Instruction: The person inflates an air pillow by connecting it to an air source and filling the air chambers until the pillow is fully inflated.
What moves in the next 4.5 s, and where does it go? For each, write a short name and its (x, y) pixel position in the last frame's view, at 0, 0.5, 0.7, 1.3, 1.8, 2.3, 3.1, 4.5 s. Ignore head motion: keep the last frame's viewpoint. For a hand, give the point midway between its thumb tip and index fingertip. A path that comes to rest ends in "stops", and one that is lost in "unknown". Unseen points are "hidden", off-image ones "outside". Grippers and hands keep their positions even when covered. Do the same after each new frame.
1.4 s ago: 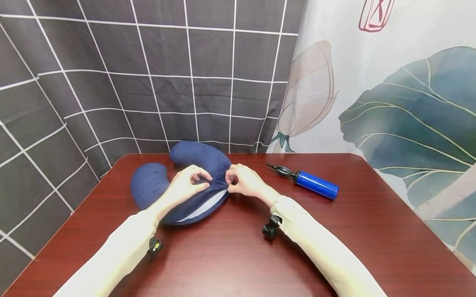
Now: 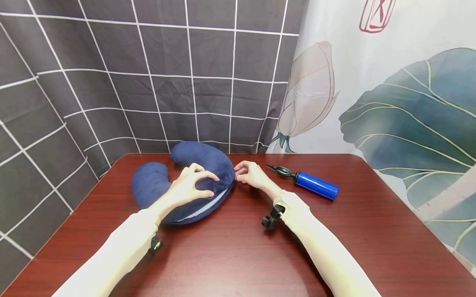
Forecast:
right hand: (237, 174) (240, 177) (240, 179) (236, 187) (232, 192) (228, 195) (228, 192) (225, 196)

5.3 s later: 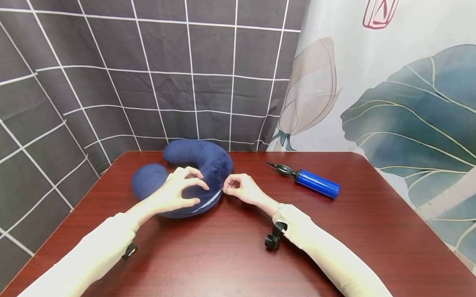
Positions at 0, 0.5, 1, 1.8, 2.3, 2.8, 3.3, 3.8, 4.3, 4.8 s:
left hand: (206, 197) (206, 198) (207, 198) (219, 187) (212, 190) (202, 197) (206, 197) (210, 194) stops
right hand: (227, 191) (227, 194) (218, 205) (228, 194) (225, 195) (227, 193) (228, 195) (227, 197) stops

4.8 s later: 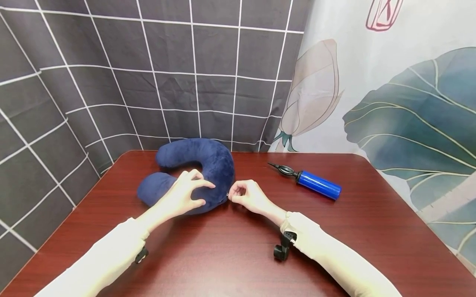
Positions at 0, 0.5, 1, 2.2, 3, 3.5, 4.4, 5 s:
navy U-shaped neck pillow: (193, 175) (194, 175) (195, 175) (194, 174) (196, 175) (197, 175) (202, 175) (204, 176)
left hand: (212, 196) (212, 196) (213, 195) (214, 195) (187, 191) (182, 190) (204, 190) (187, 190)
right hand: (231, 199) (234, 198) (234, 198) (224, 207) (221, 209) (229, 206) (245, 197) (250, 192)

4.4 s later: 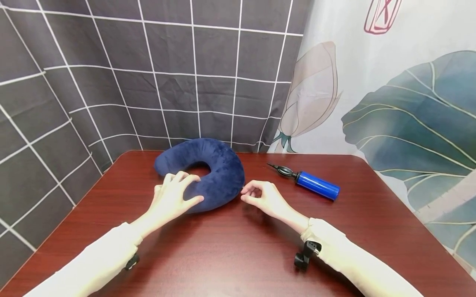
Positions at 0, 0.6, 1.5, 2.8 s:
left hand: (204, 190) (187, 190) (215, 194) (203, 179)
right hand: (244, 197) (250, 193) (254, 184) (239, 178)

